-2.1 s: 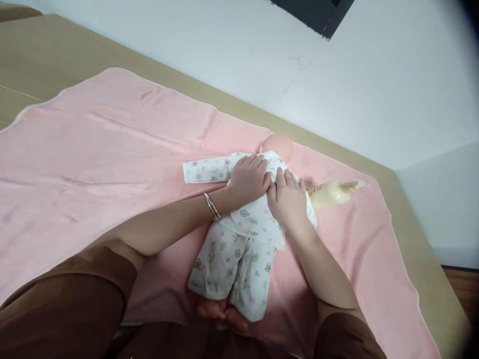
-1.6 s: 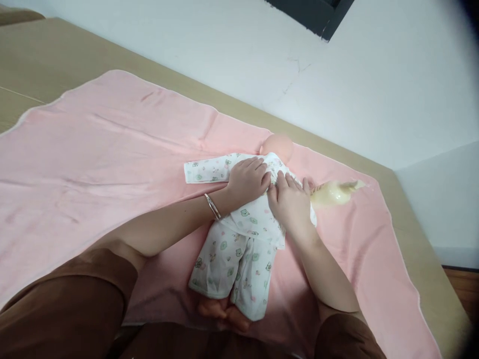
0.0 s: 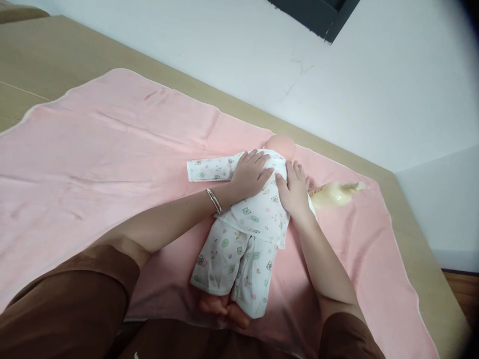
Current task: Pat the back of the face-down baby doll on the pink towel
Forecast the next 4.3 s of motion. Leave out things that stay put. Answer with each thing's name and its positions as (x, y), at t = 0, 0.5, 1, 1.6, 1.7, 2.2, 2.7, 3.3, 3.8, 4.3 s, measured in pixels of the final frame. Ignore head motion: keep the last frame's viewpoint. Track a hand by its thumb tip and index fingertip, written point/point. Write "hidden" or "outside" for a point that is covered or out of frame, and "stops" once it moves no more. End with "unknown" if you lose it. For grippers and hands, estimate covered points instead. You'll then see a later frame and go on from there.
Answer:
left hand: (269, 169)/(270, 158) (266, 166)/(270, 156) (266, 166)/(269, 156) (267, 168)/(269, 155) (270, 175)/(271, 159) (357, 215)/(355, 220) (338, 170)/(350, 186) (309, 167)/(325, 181) (328, 191)/(347, 198) (302, 150)/(332, 176)
right hand: (279, 175)/(286, 160) (274, 180)/(276, 163) (269, 183)/(270, 166) (293, 232)/(284, 200) (327, 228)/(320, 192) (375, 200)/(370, 179) (364, 189)/(351, 202) (316, 196)/(316, 166) (257, 306)/(255, 254) (259, 293)/(280, 226)

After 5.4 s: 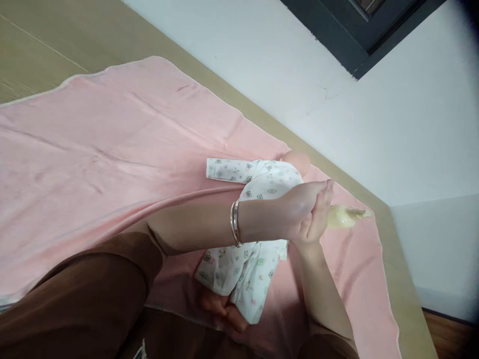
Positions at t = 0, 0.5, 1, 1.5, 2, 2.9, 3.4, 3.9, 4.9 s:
right hand: (308, 215)/(326, 189) (274, 202)/(271, 186) (280, 199)/(284, 183) (283, 194)/(288, 179) (287, 191)/(295, 178) (291, 188)/(297, 178) (291, 194)/(296, 184) (290, 194)/(296, 185) (290, 190)/(296, 177)

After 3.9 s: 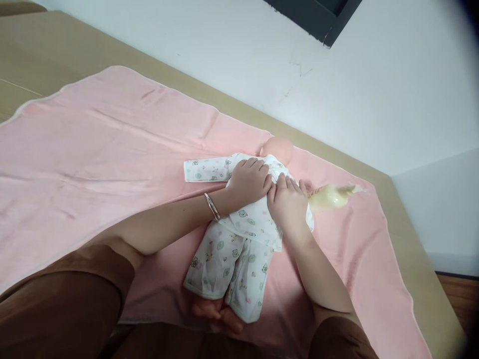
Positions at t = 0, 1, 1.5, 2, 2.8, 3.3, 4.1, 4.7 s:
left hand: (268, 175)/(266, 171) (267, 172)/(266, 160) (267, 173)/(267, 160) (266, 173)/(266, 159) (269, 174)/(267, 165) (269, 173)/(271, 164) (268, 173)/(270, 168) (267, 172)/(269, 159)
right hand: (274, 184)/(280, 173) (274, 180)/(280, 165) (274, 180)/(281, 165) (274, 181)/(277, 164) (273, 188)/(275, 172) (275, 180)/(279, 167) (274, 183)/(280, 169) (273, 181)/(279, 165)

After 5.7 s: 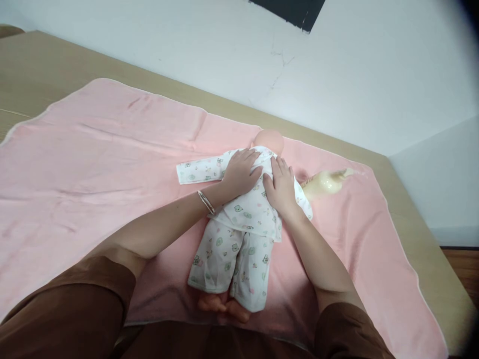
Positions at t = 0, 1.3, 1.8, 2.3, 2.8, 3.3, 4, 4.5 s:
left hand: (259, 166)/(261, 154) (256, 167)/(258, 155) (257, 169)/(261, 166) (258, 168)/(260, 155) stops

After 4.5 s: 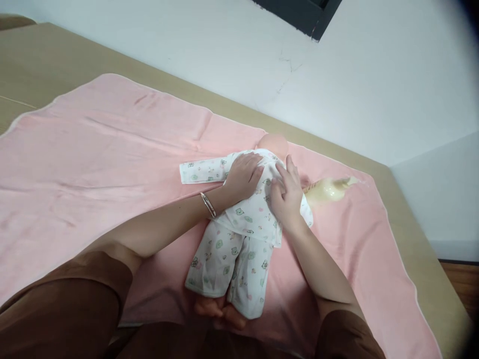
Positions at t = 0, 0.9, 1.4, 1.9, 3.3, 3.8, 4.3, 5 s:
left hand: (262, 167)/(264, 160) (261, 170)/(265, 161) (272, 199)/(275, 179) (322, 171)/(342, 182) (346, 209)/(350, 200) (308, 191)/(337, 171) (336, 265)/(367, 243) (264, 174)/(273, 159)
right hand: (273, 181)/(270, 165) (282, 183)/(272, 172) (375, 175)/(364, 157) (350, 181)/(334, 190) (278, 315)/(258, 256) unknown

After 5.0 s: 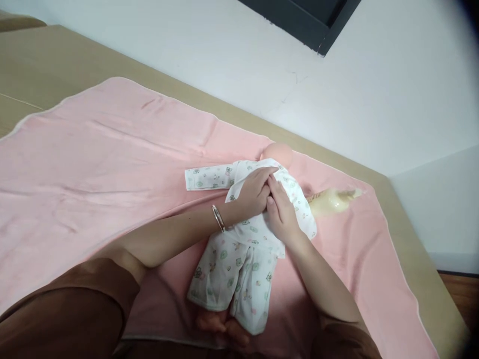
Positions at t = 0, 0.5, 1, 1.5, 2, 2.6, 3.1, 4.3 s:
left hand: (272, 184)/(282, 170) (270, 179)/(276, 166) (273, 182)/(281, 173) (269, 182)/(277, 174) (270, 179)/(278, 175) (269, 185)/(277, 178) (266, 185)/(276, 176) (272, 184)/(271, 168)
right hand: (268, 199)/(267, 175) (271, 195)/(279, 178) (265, 192)/(263, 172) (260, 204)/(265, 182) (265, 195)/(256, 182) (272, 192)/(280, 175) stops

